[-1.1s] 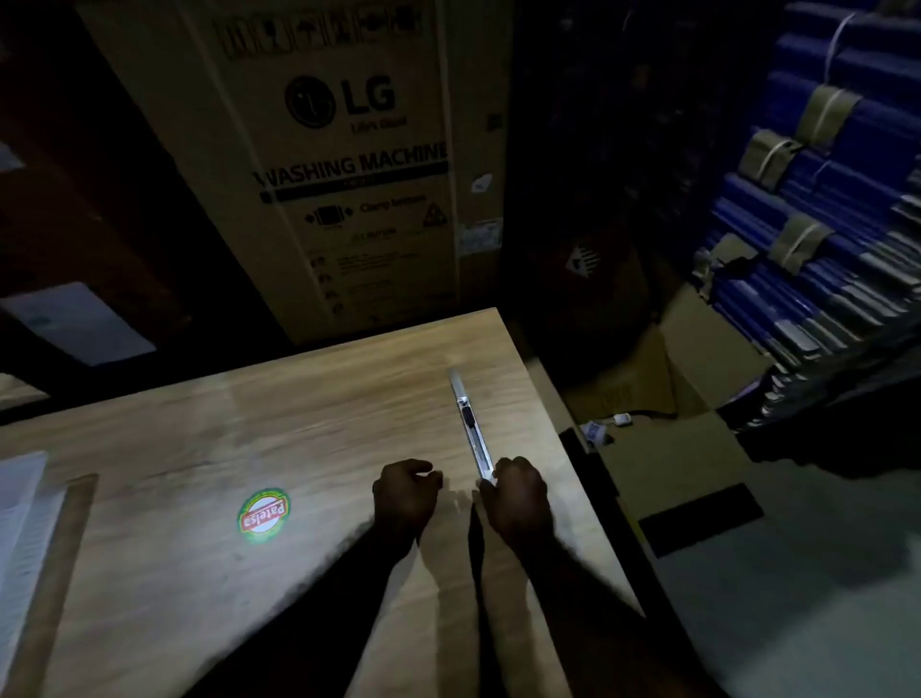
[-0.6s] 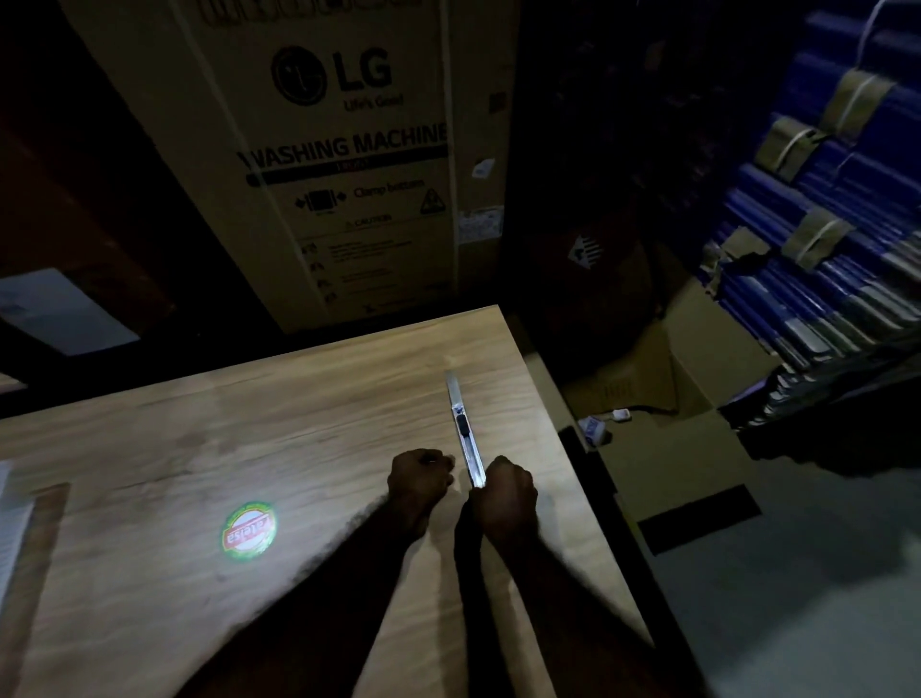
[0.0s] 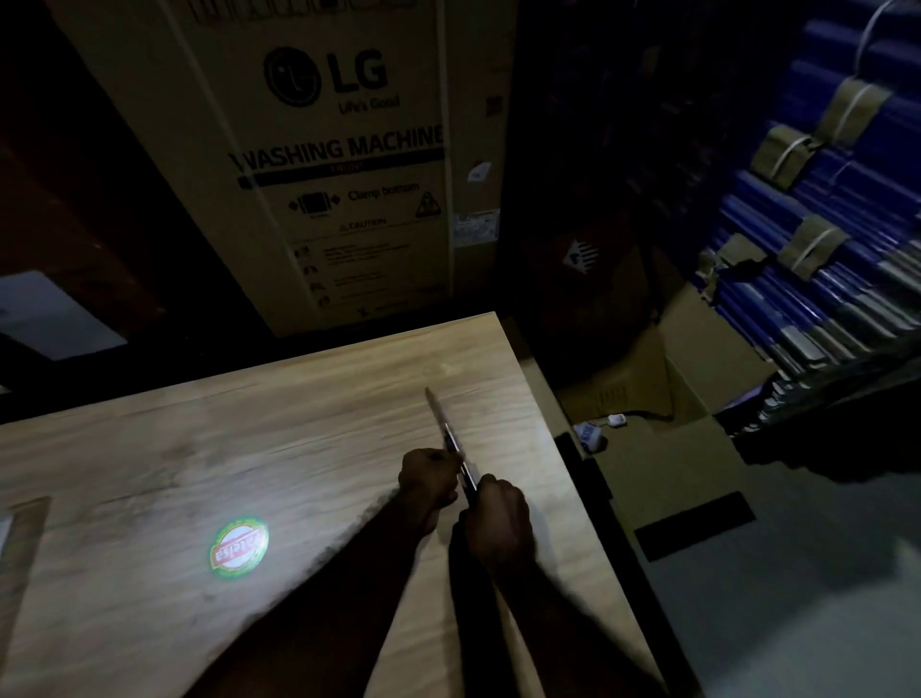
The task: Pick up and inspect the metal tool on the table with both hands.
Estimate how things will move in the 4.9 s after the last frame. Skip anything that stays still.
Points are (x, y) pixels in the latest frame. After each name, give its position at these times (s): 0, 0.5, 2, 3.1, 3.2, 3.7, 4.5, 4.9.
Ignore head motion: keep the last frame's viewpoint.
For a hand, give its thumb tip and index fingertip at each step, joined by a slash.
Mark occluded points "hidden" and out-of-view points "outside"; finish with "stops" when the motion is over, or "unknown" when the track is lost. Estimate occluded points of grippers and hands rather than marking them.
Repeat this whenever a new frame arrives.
metal utility knife: (456, 453) (451, 466) (425, 472) (419, 480) (420, 481) (421, 485) (304, 479) (107, 553)
left hand: (461, 456)/(464, 467) (458, 445)/(455, 452) (420, 440)/(430, 436) (413, 445)/(423, 439) (414, 445)/(422, 440) (415, 450)/(424, 446) (295, 458)/(300, 443) (68, 527)/(84, 522)
right hand: (475, 510)/(483, 500) (455, 531)/(456, 523) (424, 498)/(423, 500) (419, 514)/(417, 511) (418, 507)/(418, 514) (425, 516)/(417, 524) (308, 530)/(323, 504) (120, 609)/(148, 583)

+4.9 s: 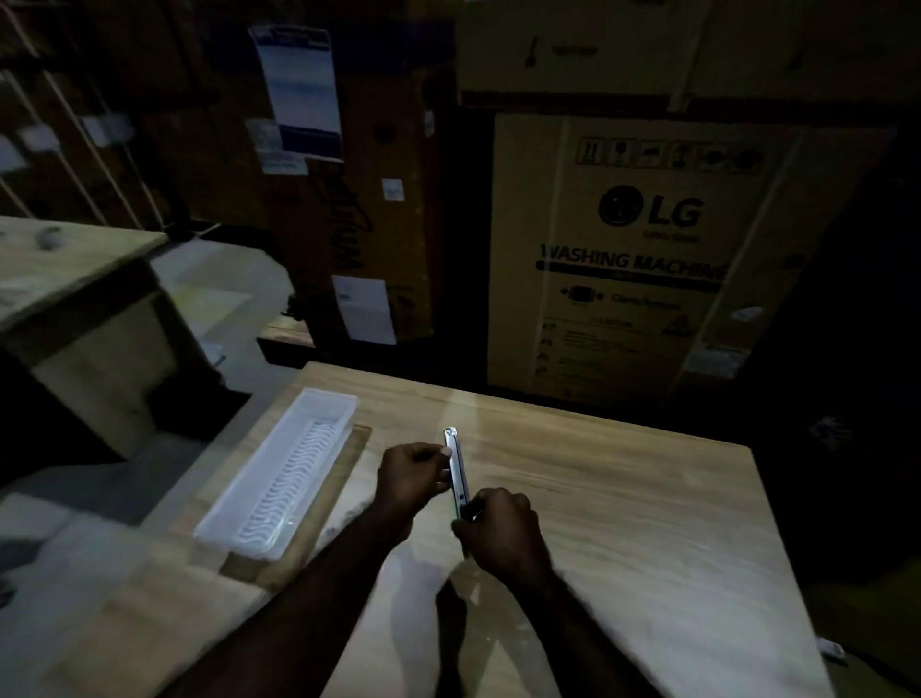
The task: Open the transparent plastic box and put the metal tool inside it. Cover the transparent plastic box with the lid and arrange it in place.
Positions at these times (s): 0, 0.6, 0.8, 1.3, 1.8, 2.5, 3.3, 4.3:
metal utility knife: (458, 484) (315, 481) (319, 484) (325, 483) (318, 479) (308, 451) (315, 460) (308, 479)
transparent plastic box with hinged lid: (281, 474) (281, 474) (294, 470) (299, 472) (288, 476) (287, 472) (287, 474) (309, 476)
left hand: (450, 454)/(451, 456) (307, 508)/(277, 454) (304, 502)/(278, 452) (289, 475)/(274, 441) (210, 438)/(240, 431) (198, 436)/(234, 433) (214, 435)/(239, 429) (307, 514)/(293, 493)
right hand: (456, 524)/(464, 518) (294, 512)/(293, 517) (293, 510)/(294, 514) (305, 506)/(301, 506) (302, 498)/(303, 504) (298, 460)/(303, 456) (297, 468)/(297, 470) (314, 471)/(329, 456)

